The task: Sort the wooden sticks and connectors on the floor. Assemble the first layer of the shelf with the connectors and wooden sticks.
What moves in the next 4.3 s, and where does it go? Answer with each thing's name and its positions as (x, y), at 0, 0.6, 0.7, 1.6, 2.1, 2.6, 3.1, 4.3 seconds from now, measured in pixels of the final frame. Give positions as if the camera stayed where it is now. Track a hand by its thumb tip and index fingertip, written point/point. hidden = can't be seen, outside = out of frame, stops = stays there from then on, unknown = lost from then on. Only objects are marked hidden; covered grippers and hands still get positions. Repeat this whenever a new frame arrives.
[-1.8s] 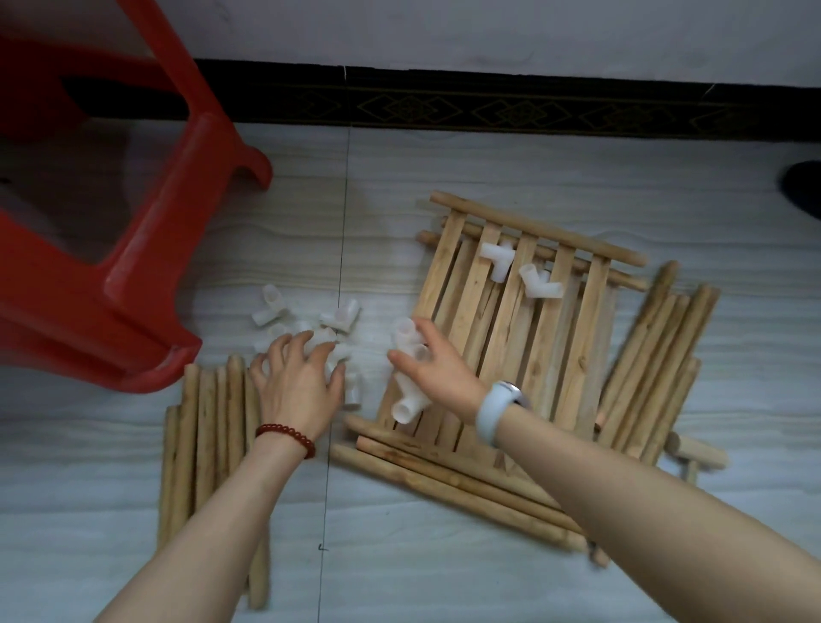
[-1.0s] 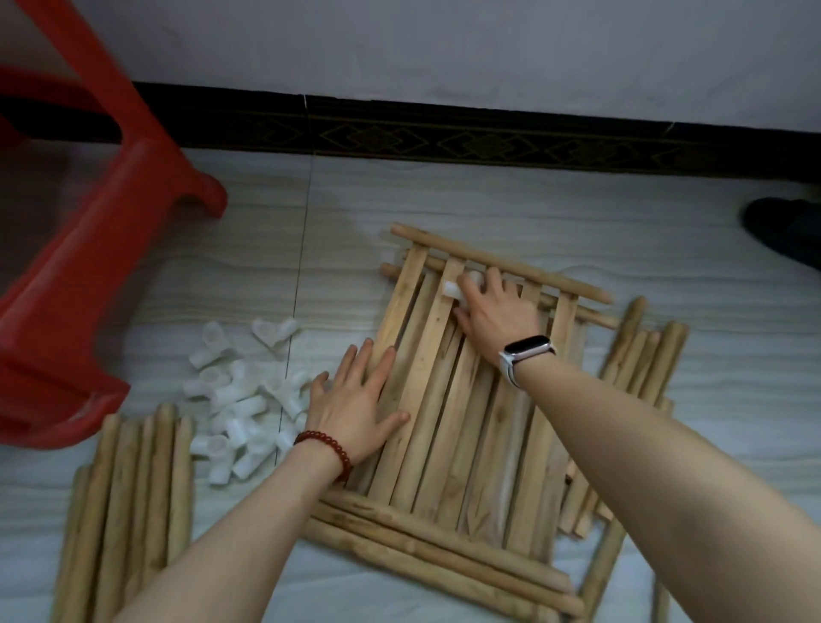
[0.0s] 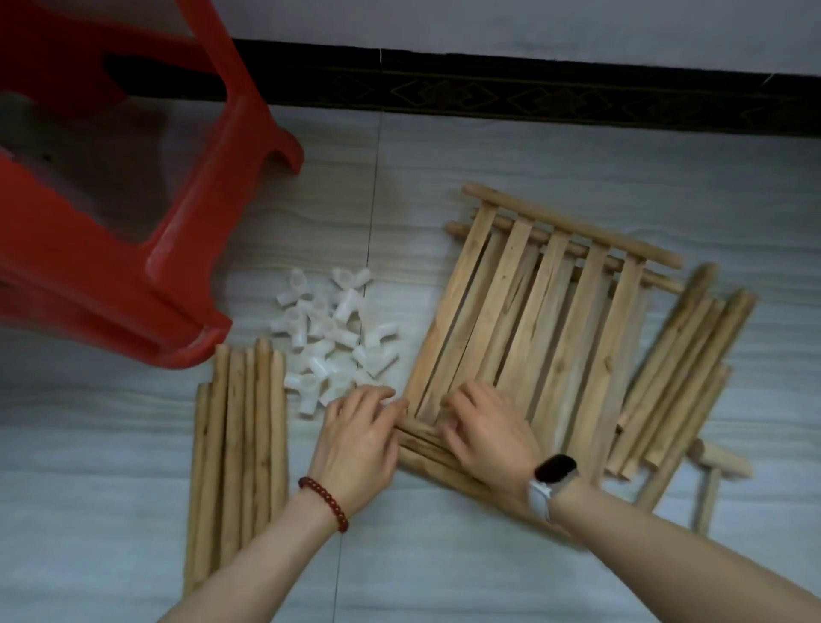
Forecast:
slatted wooden shelf panel: (529, 340) (570, 386) (580, 403) (579, 414) (568, 432) (643, 480) (647, 504) hidden
white plastic connector: hidden hidden hidden hidden (346, 421) (375, 463) (399, 491) outside
left hand: (393, 444)/(401, 411) (427, 438)/(423, 407) (440, 450)/(432, 413) (367, 422)/(374, 397) (361, 426)/(349, 395) (385, 422)/(394, 425) (387, 405)/(410, 438) (280, 588)/outside
right hand: (442, 418)/(442, 402) (482, 470)/(485, 441) (501, 469)/(503, 451) (520, 489)/(541, 475) (483, 523)/(515, 500) (547, 540)/(569, 503) (534, 550)/(568, 526) outside

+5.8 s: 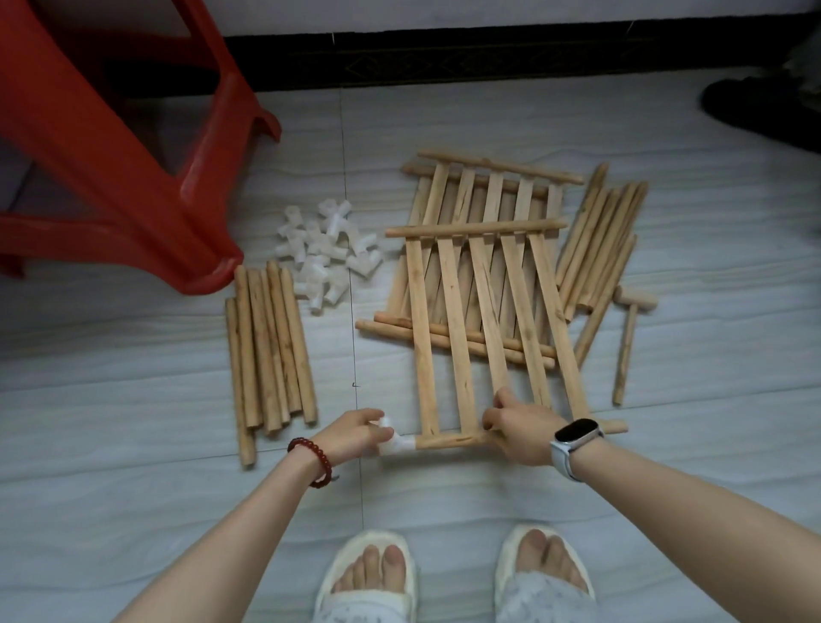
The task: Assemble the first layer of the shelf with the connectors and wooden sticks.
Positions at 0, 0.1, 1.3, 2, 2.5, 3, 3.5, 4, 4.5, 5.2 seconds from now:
slatted wooden shelf panel: (490, 328) (489, 330) (486, 326) (489, 360) (486, 368) (495, 369) (501, 374) (499, 385) (494, 394) (496, 377)
white plastic connector: (394, 441) (393, 441) (392, 444) (428, 505) (412, 520) (410, 508) (421, 533) (414, 530) hidden hidden
white plastic connector: hidden hidden (348, 295) (341, 284) (348, 288) (356, 283) (362, 295) (361, 302) (359, 308) (366, 302)
white plastic connector: hidden hidden hidden hidden hidden hidden hidden hidden (329, 282) (424, 248)
left hand: (391, 426)/(385, 410) (381, 405)/(378, 394) (345, 275)/(340, 285) (333, 273)/(344, 259) (341, 274)/(348, 263) (351, 272)/(368, 275) (359, 282)/(374, 284) (353, 277)/(366, 276) (335, 290)/(333, 266) (415, 237)/(408, 218)
right hand: (487, 433)/(490, 430) (483, 414)/(490, 414) (451, 308)/(459, 290) (449, 346)/(453, 337) (440, 353)/(447, 339) (450, 271)/(455, 285) (410, 273)/(418, 281) (413, 278)/(420, 285) (424, 295)/(413, 282) (447, 270)/(443, 229)

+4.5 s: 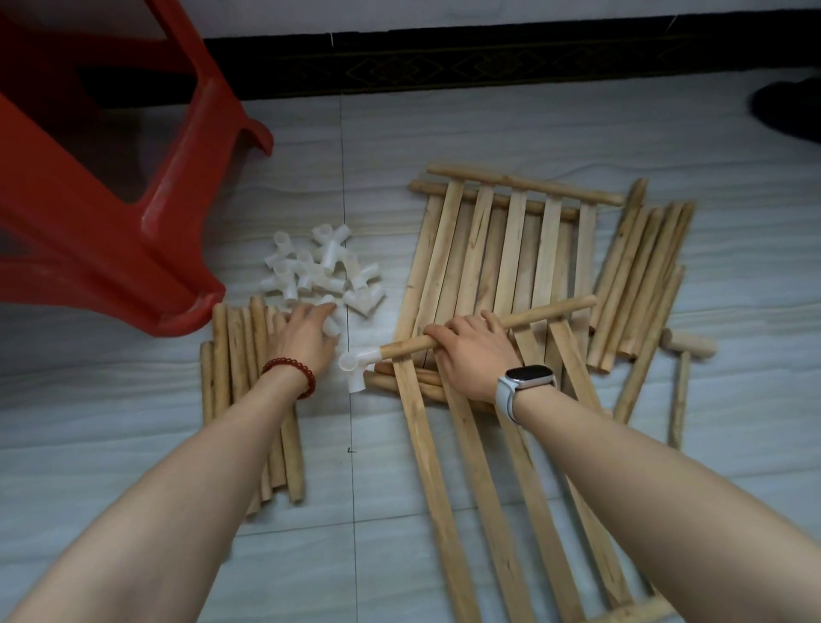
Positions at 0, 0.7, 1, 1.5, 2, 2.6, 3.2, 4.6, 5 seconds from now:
slatted wooden shelf panel: (521, 469) (527, 459) (527, 459) (518, 451) (524, 457) (529, 459) (529, 461) (513, 452) (520, 449)
white plastic connector: (323, 321) (439, 290) (529, 315) (638, 305) (631, 282) (631, 278) (622, 288) (604, 292) (604, 293)
white plastic connector: (364, 299) (364, 299) (364, 299) (364, 299) (364, 299) (364, 299) (364, 299) (368, 294) (465, 299)
left hand: (330, 331)/(329, 302) (425, 279)/(417, 253) (516, 293)/(493, 281) (529, 316)/(528, 299) (539, 306)/(541, 294) (537, 306)/(541, 297) (543, 301)/(542, 303) (366, 300)/(354, 283) (466, 313)/(458, 295)
right hand: (435, 342)/(422, 323) (464, 317)/(459, 266) (519, 330)/(520, 308) (648, 317)/(645, 304) (641, 291)/(636, 272) (637, 294)/(625, 270) (644, 251)/(610, 272) (540, 335)/(526, 308) (527, 326)/(509, 329)

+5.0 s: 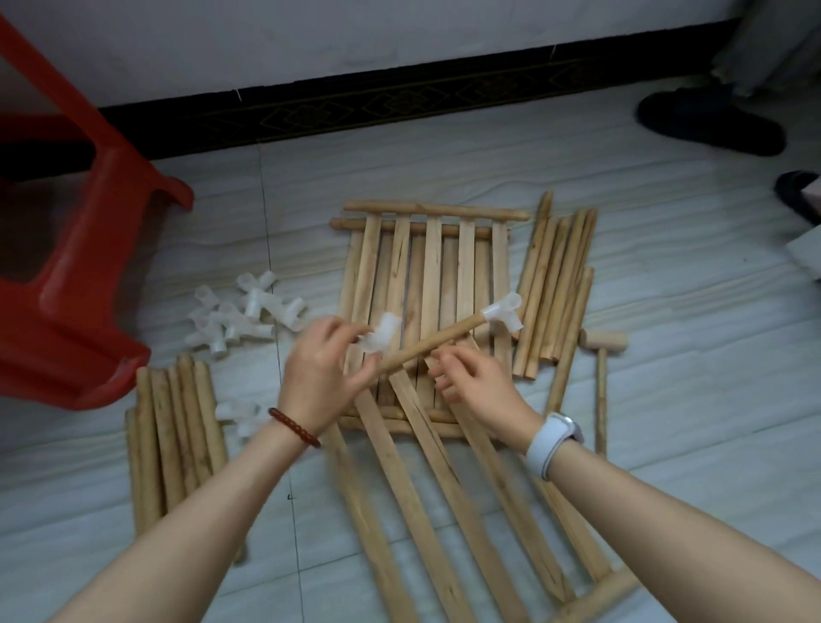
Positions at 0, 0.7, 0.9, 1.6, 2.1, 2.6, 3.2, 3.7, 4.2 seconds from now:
slatted wooden shelf panel: (446, 475) (432, 469) (433, 467) (432, 468) (423, 411) (416, 446) (378, 505) (368, 549) (455, 569)
white plastic connector: hidden (277, 429) (282, 430) (283, 439) (277, 499) (246, 554) outside hidden hidden
white plastic connector: (505, 312) (503, 310) (504, 311) (491, 296) (275, 200) (109, 289) (73, 392) (51, 409) (269, 364)
white plastic connector: (377, 335) (695, 529) (683, 544) (684, 539) (787, 356) outside (818, 575) (808, 481) (802, 422)
left hand: (377, 350)/(369, 333) (608, 576)/(594, 519) (620, 596)/(602, 540) (632, 592)/(610, 519) (670, 439)/(643, 383) (630, 412)/(578, 402) (626, 481)/(577, 465) (466, 455)/(491, 448) (537, 445)/(533, 435)
right hand: (440, 353)/(426, 357) (684, 534)/(694, 517) (668, 549)/(679, 532) (658, 530)/(654, 516) (706, 346)/(703, 308) (812, 346)/(791, 421) (775, 386)/(748, 477) (679, 488)/(729, 544) (651, 410)/(614, 382)

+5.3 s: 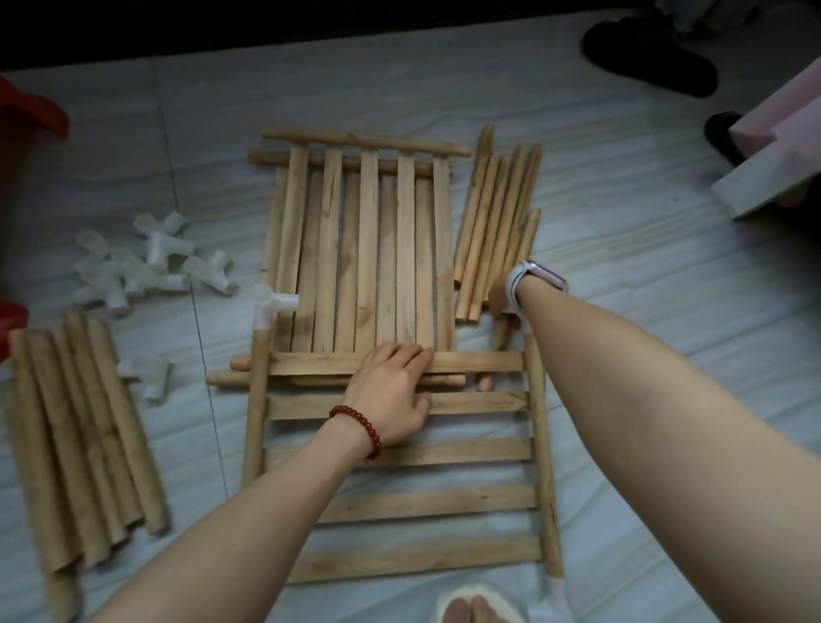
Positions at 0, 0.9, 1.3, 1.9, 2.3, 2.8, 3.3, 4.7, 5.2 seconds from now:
slatted wooden shelf panel: (400, 460) (402, 457) (425, 472) outside outside outside outside outside outside
white plastic connector: (554, 604) hidden hidden hidden hidden hidden hidden outside outside
white plastic connector: (272, 303) (270, 301) (305, 288) (274, 318) outside outside outside outside outside
white plastic connector: hidden (547, 305) (557, 325) outside hidden hidden hidden outside outside
round wooden stick: (509, 302) (416, 266) (412, 298) (552, 289) hidden outside hidden outside outside
left hand: (434, 385)/(435, 337) (272, 316)/(244, 282) (322, 263)/(310, 275) (272, 288)/(300, 291) outside/(76, 561) outside outside outside outside/(625, 564)
right hand: (490, 316)/(491, 307) (430, 281)/(426, 265) (419, 307)/(416, 290) (496, 301)/(465, 224) unknown

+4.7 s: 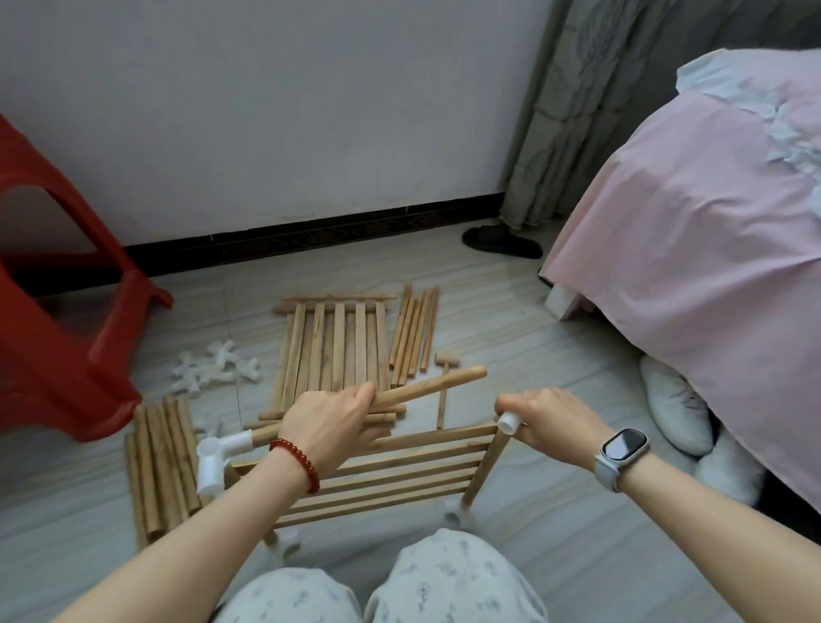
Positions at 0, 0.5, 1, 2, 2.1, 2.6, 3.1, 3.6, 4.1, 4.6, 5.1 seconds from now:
slatted wooden shelf panel: (375, 470) (387, 467) (387, 460) (395, 467) (396, 467) (385, 463) (432, 396) (373, 430) (392, 462) (399, 466) (398, 471)
white plastic connector: (457, 513) (468, 511) (472, 505) (477, 509) (477, 508) (475, 502) (504, 441) (535, 372) (542, 401) (550, 404) (553, 412)
white plastic connector: (283, 545) (298, 544) (302, 542) (308, 548) (306, 547) (305, 551) (416, 486) (420, 491) (459, 507) (466, 503) (468, 508)
white plastic connector: (218, 457) (240, 450) (245, 442) (241, 462) (240, 460) (231, 452) (257, 434) (220, 530) (279, 537) (289, 531) (291, 535)
white plastic connector: (511, 423) (515, 405) (514, 390) (528, 376) (523, 375) (518, 349) (471, 269) (309, 341) (281, 406) (285, 422) (284, 431)
round wooden stick: (372, 403) (388, 406) (389, 405) (396, 407) (396, 406) (384, 387) (365, 347) (257, 427) (270, 473) (273, 477) (273, 482)
left hand: (394, 422)/(371, 395) (405, 423)/(397, 390) (403, 413)/(400, 386) (419, 409)/(395, 408) (421, 407)/(399, 397) (407, 384)/(388, 380) (366, 354)/(381, 337) (294, 309)/(333, 342) (266, 372)/(273, 396) (270, 377)/(272, 416) (280, 381)/(278, 421)
right hand: (497, 414)/(495, 406) (505, 393)/(519, 393) (507, 380)/(519, 382) (533, 383)/(522, 374) (526, 382)/(516, 371) (517, 367)/(508, 338) (476, 291)/(467, 233) (346, 374)/(321, 299) (311, 424)/(323, 409) (311, 428)/(327, 408) (312, 437)/(326, 414)

